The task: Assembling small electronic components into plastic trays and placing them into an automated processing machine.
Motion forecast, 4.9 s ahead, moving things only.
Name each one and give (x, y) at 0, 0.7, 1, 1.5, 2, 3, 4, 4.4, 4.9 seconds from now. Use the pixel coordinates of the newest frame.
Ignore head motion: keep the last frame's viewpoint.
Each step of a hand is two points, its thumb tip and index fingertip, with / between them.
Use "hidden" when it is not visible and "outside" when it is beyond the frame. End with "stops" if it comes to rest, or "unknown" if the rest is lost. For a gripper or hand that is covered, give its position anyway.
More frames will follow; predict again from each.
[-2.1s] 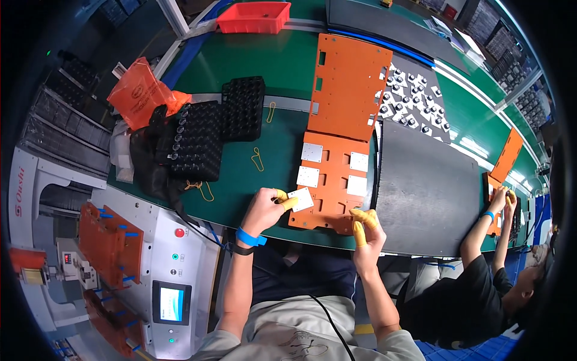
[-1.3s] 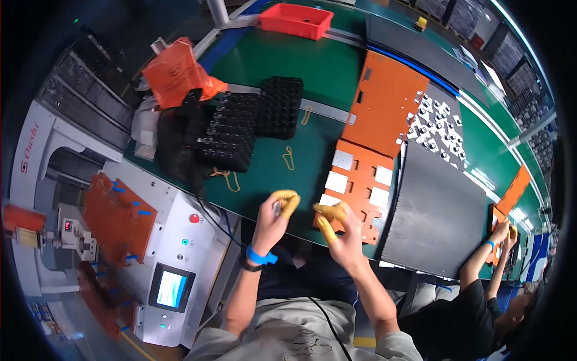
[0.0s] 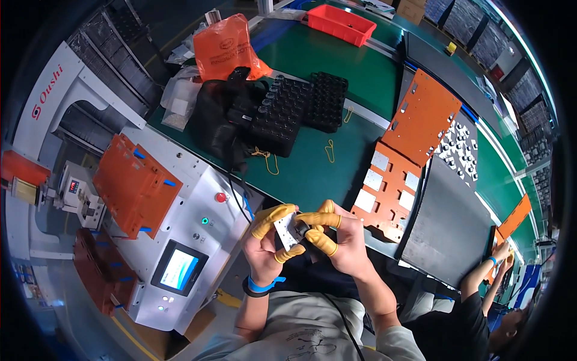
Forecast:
orange hinged fixture tray with white label: (403, 155) (403, 155) (403, 155) (403, 155) (403, 155) (395, 186) (423, 142) (408, 137) (332, 143)
orange hinged fixture tray: (129, 183) (129, 183) (129, 183) (129, 183) (129, 183) (129, 183) (121, 183) (124, 177) (117, 187)
white square circuit board with black lens: (290, 231) (306, 233) (313, 225) (406, 223) (396, 222) hidden hidden hidden hidden
left hand: (306, 249)/(285, 208) (318, 244)/(297, 211) (316, 231)/(310, 203) (351, 223)/(351, 194) (359, 220)/(354, 194) (369, 221)/(356, 199) (153, 197)/(167, 194) (142, 195)/(160, 190) (120, 199)/(119, 187)
right hand: (304, 236)/(300, 216) (315, 244)/(318, 223) (322, 238)/(326, 223) (407, 224)/(406, 225) (399, 219)/(398, 228) (393, 251)/(407, 214) (455, 211)/(456, 194) (449, 189)/(434, 178) (410, 201)/(390, 164)

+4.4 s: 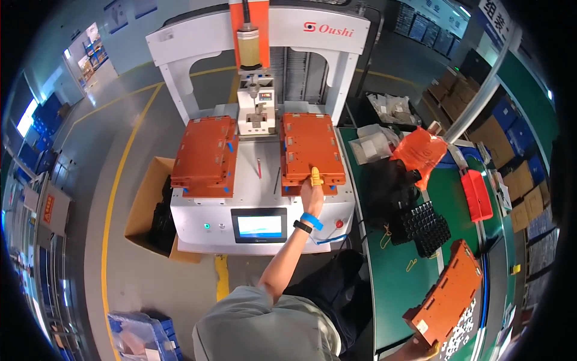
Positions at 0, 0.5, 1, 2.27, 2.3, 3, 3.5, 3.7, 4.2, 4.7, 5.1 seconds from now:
orange hinged fixture tray with white label: (447, 295) (429, 263) (344, 164) (316, 145) (316, 146) (314, 140) (310, 146) stops
orange hinged fixture tray: (311, 147) (308, 149) (253, 197) (229, 200) (229, 202) (233, 210) (242, 210) (242, 211) (248, 211) (275, 225) (377, 253)
left hand: (311, 170)/(316, 179) (302, 157)/(308, 150) (240, 253)/(239, 230) (219, 249)/(222, 231) (219, 249)/(223, 232) (225, 258)/(225, 243) (231, 258)/(229, 239) (230, 257)/(229, 237) (228, 258)/(229, 236) (234, 269)/(241, 248) (309, 269)/(333, 257)
right hand: (438, 339)/(437, 328) (434, 315)/(439, 294) (373, 185)/(366, 173) (344, 160)/(340, 150) (345, 158)/(341, 149) (340, 148)/(328, 147) (330, 160)/(321, 156) (323, 171)/(318, 164) (297, 191)/(307, 169) (314, 226)/(311, 219) (341, 245)/(345, 239)

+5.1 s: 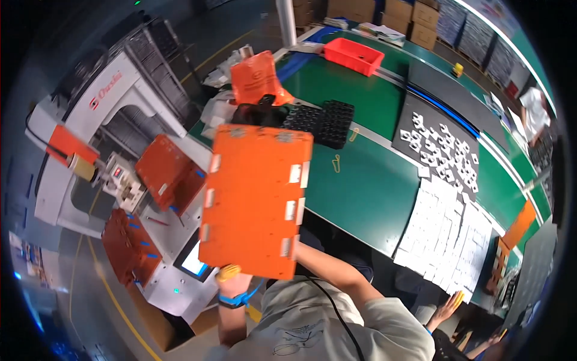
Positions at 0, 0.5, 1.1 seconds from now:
orange hinged fixture tray: (256, 200) (376, 196) (372, 186)
left hand: (220, 262)/(231, 236) (358, 213)/(366, 204) (347, 210)/(347, 200)
right hand: (257, 212)/(257, 205) (366, 272)/(365, 260) (380, 225)/(384, 198)

